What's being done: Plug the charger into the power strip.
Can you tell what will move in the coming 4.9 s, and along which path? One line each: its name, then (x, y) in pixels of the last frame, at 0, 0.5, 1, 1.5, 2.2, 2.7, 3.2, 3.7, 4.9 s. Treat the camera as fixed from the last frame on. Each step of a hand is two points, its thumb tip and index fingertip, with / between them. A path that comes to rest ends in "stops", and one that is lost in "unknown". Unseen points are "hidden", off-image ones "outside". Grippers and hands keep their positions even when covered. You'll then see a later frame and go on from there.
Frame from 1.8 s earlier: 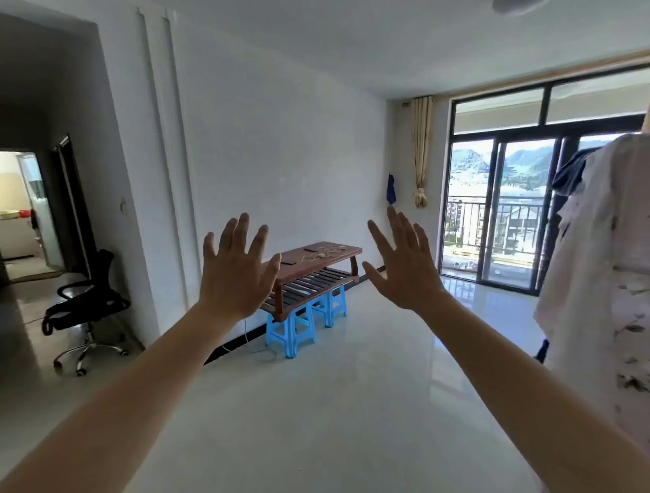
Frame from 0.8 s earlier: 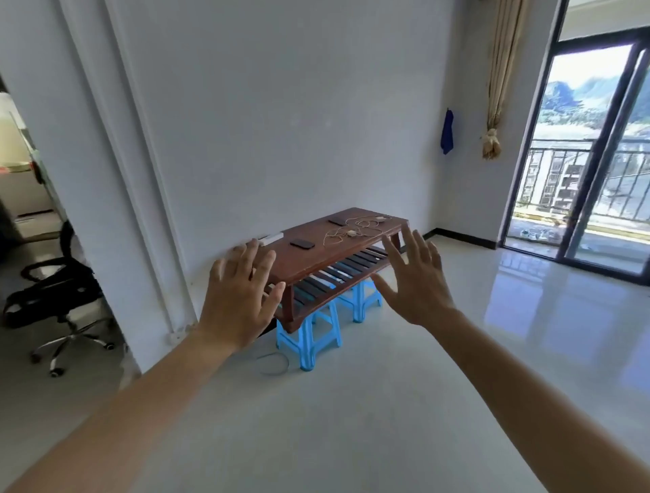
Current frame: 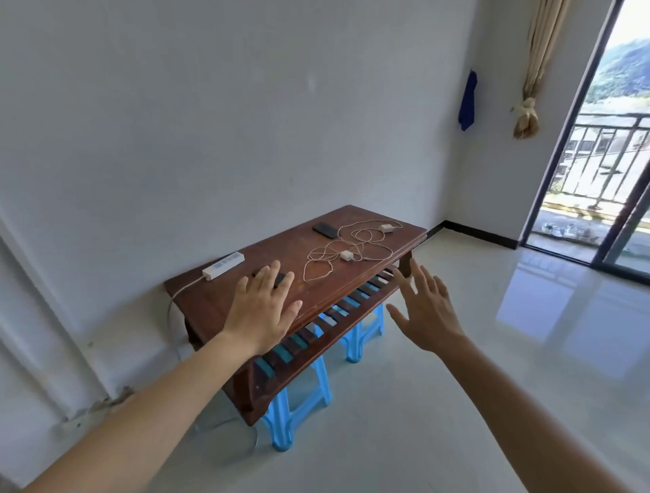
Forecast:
small white charger: (346, 255) (346, 255) (346, 255) (345, 256) (319, 224) (276, 231) (258, 229) (244, 249) (230, 251)
white charging cable: (331, 265) (331, 265) (331, 265) (331, 265) (285, 219) (236, 237) (228, 252) (224, 242) (224, 242)
left hand: (298, 300)/(287, 274) (312, 247)/(302, 237) (323, 258)/(315, 251) (331, 266)/(322, 265) (281, 235)/(282, 233) (238, 262)/(232, 259) (226, 282)/(219, 278) (231, 272)/(213, 266) (223, 273)/(213, 266)
right hand: (387, 307)/(396, 271) (362, 249)/(364, 232) (354, 253)/(354, 244) (344, 259)/(341, 254) (322, 219)/(316, 226) (276, 228)/(280, 231) (257, 228)/(260, 227) (247, 250)/(242, 247) (234, 251)/(223, 250)

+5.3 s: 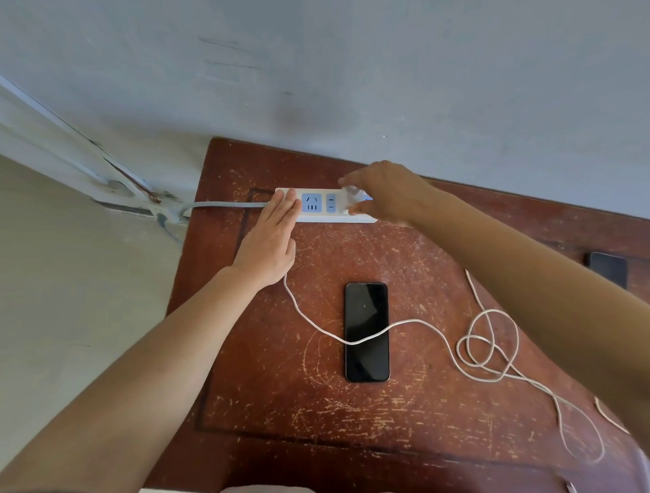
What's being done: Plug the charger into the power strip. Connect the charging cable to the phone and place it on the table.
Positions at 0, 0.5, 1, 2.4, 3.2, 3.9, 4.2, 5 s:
white charging cable: (285, 278) (285, 278) (285, 278) outside outside outside outside hidden
black phone: (367, 331) (367, 331) (367, 331) (362, 322) (443, 370) (447, 345) (438, 345) (441, 396)
left hand: (291, 236)/(297, 197) (289, 237)/(299, 197) (257, 263)/(264, 221) (406, 329)/(336, 299) (474, 362)/(420, 333) (410, 341)/(455, 310) (419, 341)/(455, 303) (426, 370)/(506, 377)
right hand: (351, 208)/(340, 179) (346, 209)/(334, 176) (346, 259)/(337, 228) (503, 451)/(500, 441) (514, 441)/(487, 426) (627, 463)/(546, 428) (564, 447)/(568, 436) outside

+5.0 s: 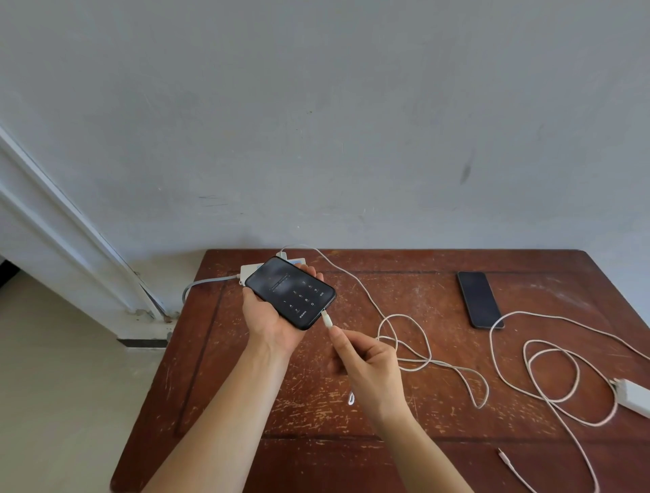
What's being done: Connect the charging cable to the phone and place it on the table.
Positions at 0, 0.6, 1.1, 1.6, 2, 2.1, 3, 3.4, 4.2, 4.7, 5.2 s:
white charging cable: (326, 319) (326, 329) (328, 331) (327, 346) (322, 351) (322, 352) (305, 367) (273, 389) (262, 412) stops
black phone: (290, 293) (293, 286) (298, 287) (305, 290) (303, 293) (302, 294) (295, 313) (270, 337) (266, 347) stops
left hand: (270, 269)/(300, 263) (255, 260)/(307, 259) (261, 259)/(312, 260) (271, 256)/(319, 264) (268, 259)/(318, 267) (267, 259)/(317, 267) (280, 289)/(300, 291) (254, 322)/(268, 324) (251, 321)/(265, 333) (251, 321)/(253, 339) (324, 310)/(322, 289)
right hand: (333, 327)/(321, 341) (329, 330)/(322, 348) (333, 332)/(324, 345) (350, 318)/(330, 330) (344, 325)/(327, 339) (343, 327)/(327, 340) (335, 366)/(329, 373) (309, 397)/(302, 394) (280, 372)/(268, 356) (282, 370)/(278, 354) (394, 349)/(414, 327)

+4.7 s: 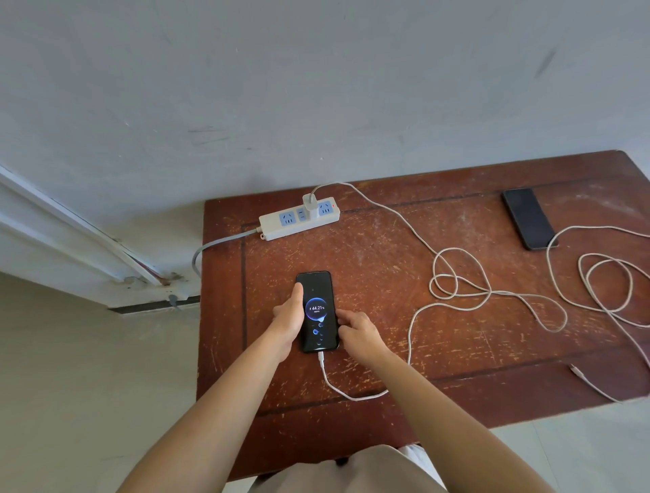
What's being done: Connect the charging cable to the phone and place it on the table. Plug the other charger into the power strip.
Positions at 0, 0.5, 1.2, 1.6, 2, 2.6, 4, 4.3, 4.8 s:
large white charger: outside outside outside outside outside (538, 230) (337, 205) (330, 207) (323, 206)
left hand: (299, 284)/(297, 300) (400, 264)/(382, 236) (577, 298)/(554, 272) (569, 303)/(543, 283) (569, 300)/(544, 282) (462, 262)/(438, 250) (299, 255)/(292, 225) (299, 259)/(292, 226) (301, 261)/(293, 227)
right hand: (344, 330)/(330, 312) (478, 293)/(496, 266) (645, 330)/outside outside outside (556, 230)/(552, 214) (344, 213)/(340, 191) (341, 218)/(331, 196) (327, 224)/(323, 197)

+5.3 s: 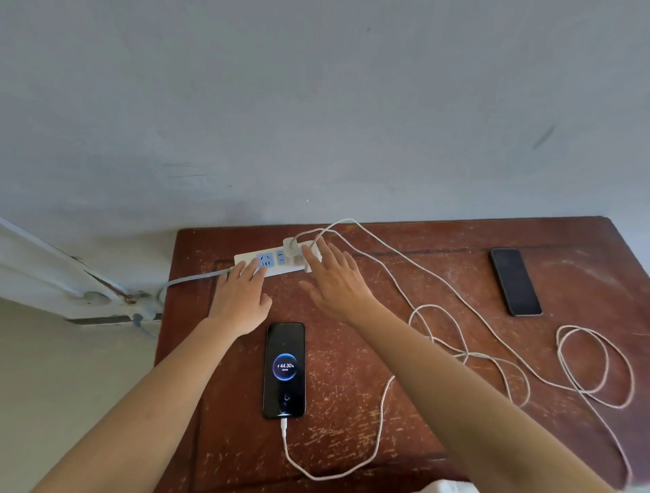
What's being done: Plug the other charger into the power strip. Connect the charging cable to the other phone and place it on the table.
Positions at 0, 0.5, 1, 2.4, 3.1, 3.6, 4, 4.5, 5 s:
white charging cable: (594, 391) (594, 391) (556, 453) (570, 353) outside outside outside outside (643, 335)
black phone with light-edged case: (516, 282) (516, 282) (516, 282) (550, 290) outside outside (648, 269) (617, 276) (624, 278)
left hand: (269, 291)/(264, 265) (398, 379)/(395, 345) (509, 421)/(502, 385) (583, 293)/(523, 279) outside (617, 274)/outside (635, 235)/outside (605, 240)/(642, 244) (599, 236)/outside
right hand: (301, 280)/(307, 245) (454, 413)/(461, 385) (568, 457)/(569, 464) (584, 357)/(580, 353) outside outside outside outside outside

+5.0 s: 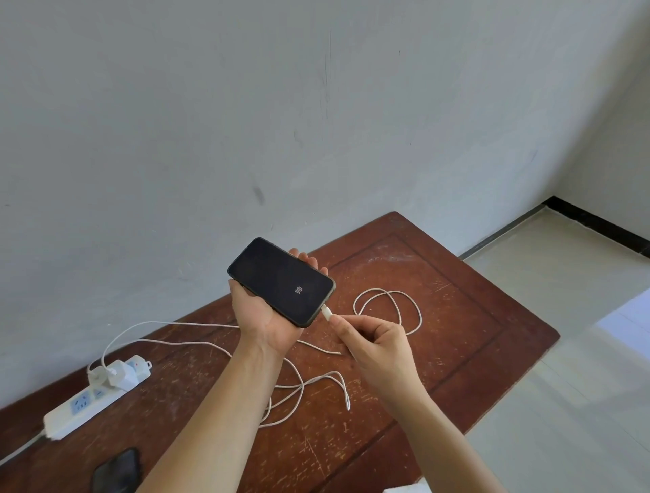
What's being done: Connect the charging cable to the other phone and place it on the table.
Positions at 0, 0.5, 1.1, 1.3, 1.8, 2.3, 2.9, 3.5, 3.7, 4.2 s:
white charging cable: (326, 312) (330, 317) (334, 321) (334, 323) (332, 338) (331, 351) (334, 352) (329, 372) (346, 387) (395, 399)
black phone with light-edged case: (281, 282) (288, 277) (293, 281) (294, 282) (303, 283) (309, 290) (311, 292) (312, 320) (330, 332) (371, 356)
left hand: (248, 262)/(295, 253) (243, 256)/(303, 251) (248, 260)/(309, 255) (250, 261)/(311, 257) (259, 251)/(313, 255) (267, 256)/(317, 262) (269, 258)/(316, 264) (279, 289)/(311, 294) (298, 306)/(327, 309) (351, 343)/(360, 347)
right hand: (334, 316)/(327, 321) (335, 315)/(328, 322) (337, 319)/(330, 323) (337, 321)/(332, 325) (359, 302)/(337, 319) (353, 326)/(339, 326) (356, 327)/(343, 328) (345, 387)/(348, 405) (382, 373)/(378, 379) (432, 353)/(431, 347)

